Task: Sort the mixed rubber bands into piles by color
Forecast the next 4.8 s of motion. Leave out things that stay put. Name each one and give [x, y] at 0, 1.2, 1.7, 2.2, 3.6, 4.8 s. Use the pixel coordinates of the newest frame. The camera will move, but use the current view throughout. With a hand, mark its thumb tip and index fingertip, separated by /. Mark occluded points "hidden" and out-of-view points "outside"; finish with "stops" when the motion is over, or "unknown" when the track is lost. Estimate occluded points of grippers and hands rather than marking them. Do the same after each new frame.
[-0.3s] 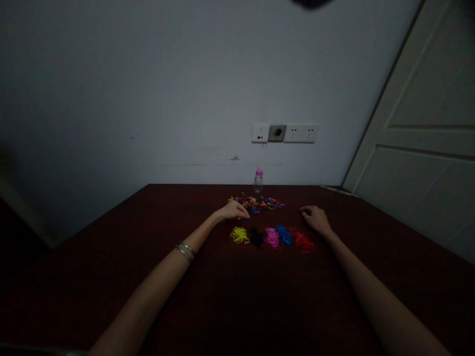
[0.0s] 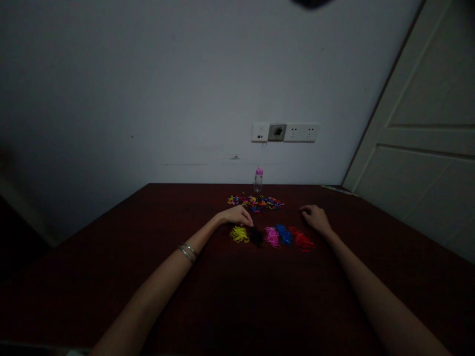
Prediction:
left hand: [253, 226]/[252, 227] [228, 198]/[226, 205] [229, 199]/[226, 205] [228, 199]/[226, 205] [229, 200]/[226, 205] [254, 212]/[251, 212]
right hand: [304, 212]/[300, 210] [279, 208]/[276, 207] [270, 206]/[268, 205] [269, 205]/[269, 206] [266, 215]/[263, 216] [306, 214]/[303, 211]

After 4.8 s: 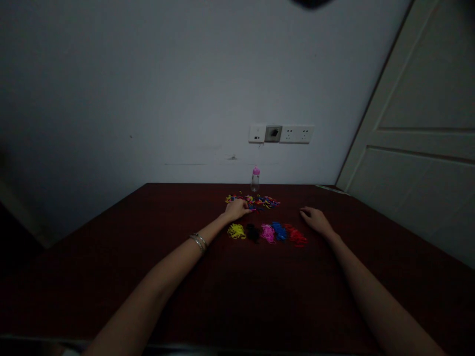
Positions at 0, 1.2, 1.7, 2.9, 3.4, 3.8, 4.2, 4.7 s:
blue rubber band: [252, 210] [275, 222] hidden hidden hidden hidden hidden hidden
red rubber band: hidden hidden hidden hidden [279, 201] [278, 199] [280, 200] [292, 225]
left hand: [251, 211]/[248, 211] [273, 223]/[274, 223] [250, 206]/[248, 208] [233, 198]/[233, 205] stops
right hand: [301, 213]/[298, 210] [301, 213]/[299, 210] [302, 213]/[299, 210] [280, 207]/[278, 207] [281, 204]/[280, 206] [281, 201]/[279, 203] [283, 203]/[281, 205] [296, 224]/[296, 228]

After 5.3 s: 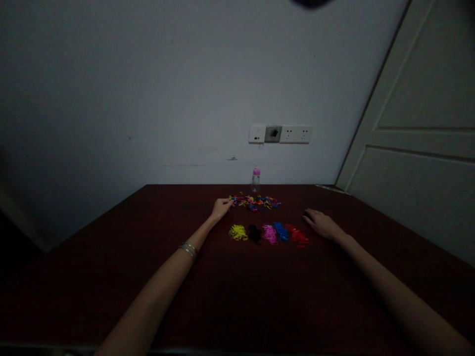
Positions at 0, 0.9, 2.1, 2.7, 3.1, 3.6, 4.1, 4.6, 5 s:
left hand: [234, 200]/[233, 207] [251, 209]/[252, 209] [251, 205]/[252, 204] [247, 205]/[246, 205] [247, 206]/[246, 207] [247, 204]/[246, 208] [247, 203]/[247, 206] [249, 209]/[249, 210] [249, 209]/[251, 211]
right hand: [304, 217]/[303, 212] [305, 217]/[304, 213] [305, 217]/[303, 213] [304, 217]/[302, 213] [304, 217]/[303, 213] [304, 217]/[303, 213] [282, 208]/[277, 204] [252, 206]/[250, 206] [252, 206]/[252, 208]

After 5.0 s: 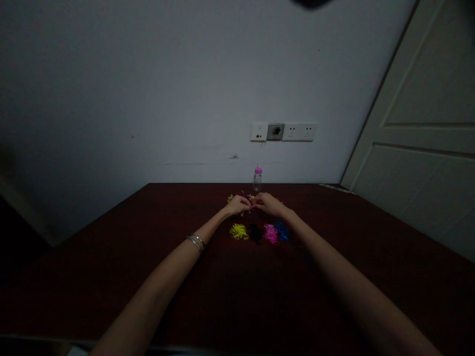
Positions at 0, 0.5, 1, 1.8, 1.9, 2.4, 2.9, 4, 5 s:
pink rubber band: [252, 205] [264, 202] [268, 221] hidden hidden hidden hidden hidden hidden
blue rubber band: hidden hidden [252, 215] [252, 215] [252, 215] [252, 216] [256, 213] [281, 225] hidden
left hand: [250, 209]/[252, 210] [241, 202]/[240, 205] [237, 201]/[236, 206] [244, 209]/[246, 208] [246, 212]/[249, 210] [247, 215]/[250, 215] [251, 214]/[253, 216] [276, 225]/[280, 225] [229, 201]/[229, 206]
right hand: [254, 206]/[254, 207] [264, 203]/[265, 205] [271, 217]/[270, 220] [281, 216]/[278, 217] [281, 217]/[278, 218] [287, 214]/[284, 216] [293, 212]/[290, 214] [295, 211]/[292, 214] [289, 213]/[287, 215]

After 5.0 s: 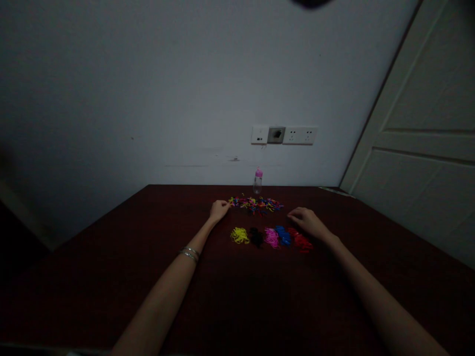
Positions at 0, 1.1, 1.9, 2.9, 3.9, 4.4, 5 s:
left hand: [229, 203]/[230, 208] [230, 206]/[231, 209] [231, 205]/[231, 210] [230, 205]/[231, 205] [251, 215]/[249, 213] [246, 211]/[248, 212] [248, 221]/[250, 220]
right hand: [290, 216]/[287, 218] [274, 210]/[274, 212] [247, 225]/[245, 226] [303, 218]/[300, 214] stops

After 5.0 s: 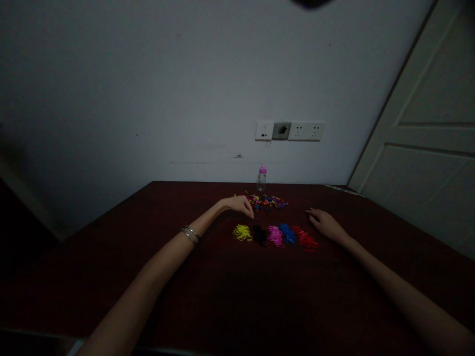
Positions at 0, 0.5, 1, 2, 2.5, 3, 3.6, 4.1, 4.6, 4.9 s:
blue rubber band: hidden hidden hidden [271, 209] [275, 207] [286, 223] hidden hidden hidden hidden
red rubber band: hidden hidden hidden hidden hidden hidden hidden [255, 207] [266, 202] [304, 223]
left hand: [251, 218]/[253, 217] [256, 221]/[257, 220] [234, 190]/[236, 198] [234, 194]/[235, 201] [234, 194]/[235, 202] [234, 195]/[235, 202] [248, 202]/[248, 204] [255, 207]/[255, 208] [265, 201]/[265, 203] [304, 223]/[303, 223]
right hand: [309, 217]/[305, 212] [309, 217]/[305, 212] [309, 216]/[305, 212] [273, 211]/[271, 212] [277, 208]/[277, 211] [287, 222]/[286, 224] [310, 217]/[305, 215] stops

